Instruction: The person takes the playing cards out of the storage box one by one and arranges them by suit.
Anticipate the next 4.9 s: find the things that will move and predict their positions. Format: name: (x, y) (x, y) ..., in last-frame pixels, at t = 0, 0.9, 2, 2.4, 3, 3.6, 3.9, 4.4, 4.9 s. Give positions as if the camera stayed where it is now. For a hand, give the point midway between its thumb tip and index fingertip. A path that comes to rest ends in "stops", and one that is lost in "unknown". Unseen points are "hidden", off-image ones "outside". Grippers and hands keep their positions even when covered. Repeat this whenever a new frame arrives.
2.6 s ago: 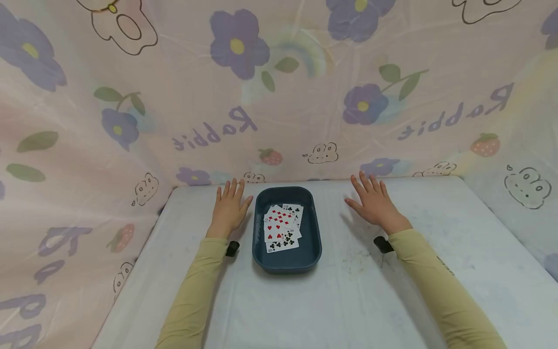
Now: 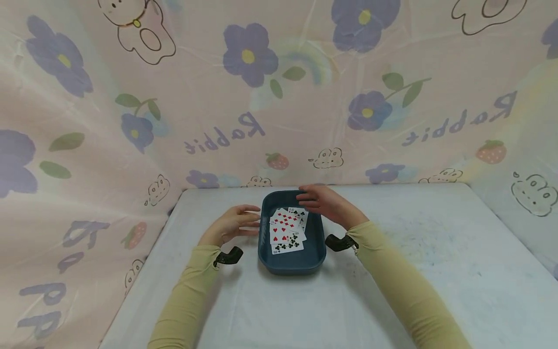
ten of diamonds card: (286, 222) (286, 222) (286, 230) (285, 233) (287, 248) (288, 253) stops
seven of hearts card: (283, 234) (283, 234) (280, 237) (280, 240) (280, 253) (278, 255) (280, 245) stops
diamond face card: hidden hidden (280, 215) (279, 216) (282, 222) (277, 227) stops
right hand: (305, 189) (298, 198) (295, 207) (296, 209) (293, 214) (290, 218) (288, 224) (285, 231) (287, 240)

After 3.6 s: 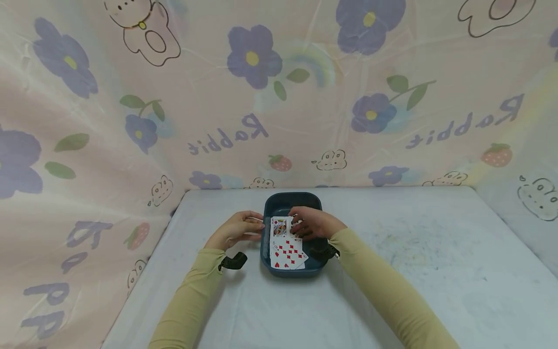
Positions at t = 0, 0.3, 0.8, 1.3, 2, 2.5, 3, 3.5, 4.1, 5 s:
ten of diamonds card: (290, 255) (290, 256) (293, 258) (294, 256) (292, 240) (307, 211) (336, 212) (335, 220) stops
right hand: (292, 220) (290, 226) (288, 233) (290, 242) (295, 227) (316, 200) (347, 203) (350, 212) (353, 204) (295, 202)

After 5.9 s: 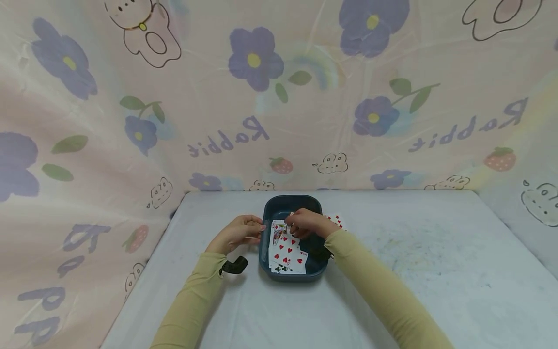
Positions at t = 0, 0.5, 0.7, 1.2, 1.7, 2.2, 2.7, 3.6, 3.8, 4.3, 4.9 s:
seven of hearts card: (287, 250) (285, 259) (285, 258) (285, 251) (293, 233) (316, 220) (339, 210) (360, 216) (360, 220) (360, 223) (360, 225)
right hand: (288, 226) (286, 237) (287, 240) (293, 238) (302, 222) (328, 213) (357, 210) (374, 225) (374, 226) (377, 228) (382, 226)

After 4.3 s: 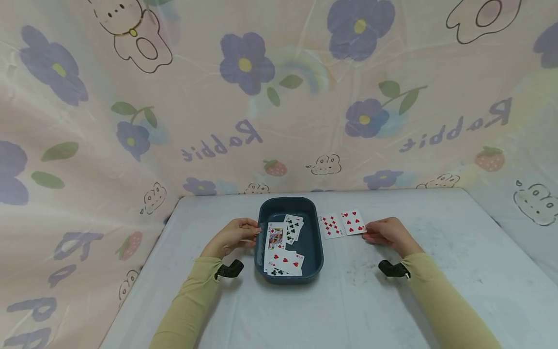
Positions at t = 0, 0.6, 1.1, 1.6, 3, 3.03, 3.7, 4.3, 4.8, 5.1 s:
three of hearts card: (285, 261) (285, 261) (285, 261) (285, 261) (284, 269) (283, 269) (285, 255) (282, 237) (287, 227) (300, 217)
ten of clubs card: (278, 270) (278, 270) (278, 270) (278, 270) hidden hidden (284, 266) (282, 251) stops
right hand: (371, 228) (376, 225) (348, 207) (305, 206) (281, 247) (281, 247) (289, 247) (290, 232) (296, 223) (311, 213)

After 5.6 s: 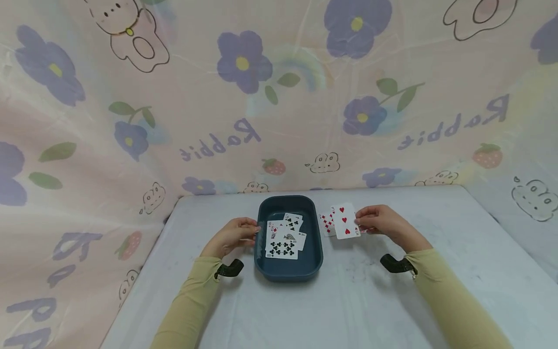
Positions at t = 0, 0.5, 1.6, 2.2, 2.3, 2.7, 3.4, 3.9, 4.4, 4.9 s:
three of hearts card: (345, 221) (363, 244) (360, 248) stops
ten of clubs card: (282, 249) (282, 249) (282, 249) (282, 249) (282, 249) (282, 249) (282, 249) (281, 258) (283, 262) (283, 264)
ace of spades card: (289, 238) (289, 238) (289, 238) (289, 238) (289, 238) (289, 238) (288, 238) (277, 245) (277, 247) (275, 253)
right hand: (358, 221) (376, 245) (378, 243) (321, 212) (310, 211) (294, 211) (285, 219) (281, 231) (279, 230) (277, 235)

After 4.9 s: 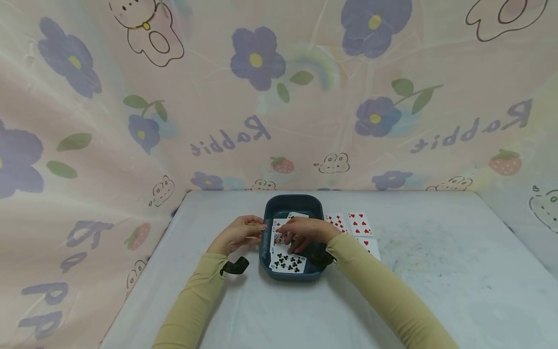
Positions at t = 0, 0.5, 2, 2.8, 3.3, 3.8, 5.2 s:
ten of clubs card: (288, 263) (288, 263) (286, 243) (308, 209) (355, 207) (378, 216) (388, 223)
right hand: (283, 234) (283, 234) (291, 235) (319, 206) (366, 205) (391, 216) (401, 224)

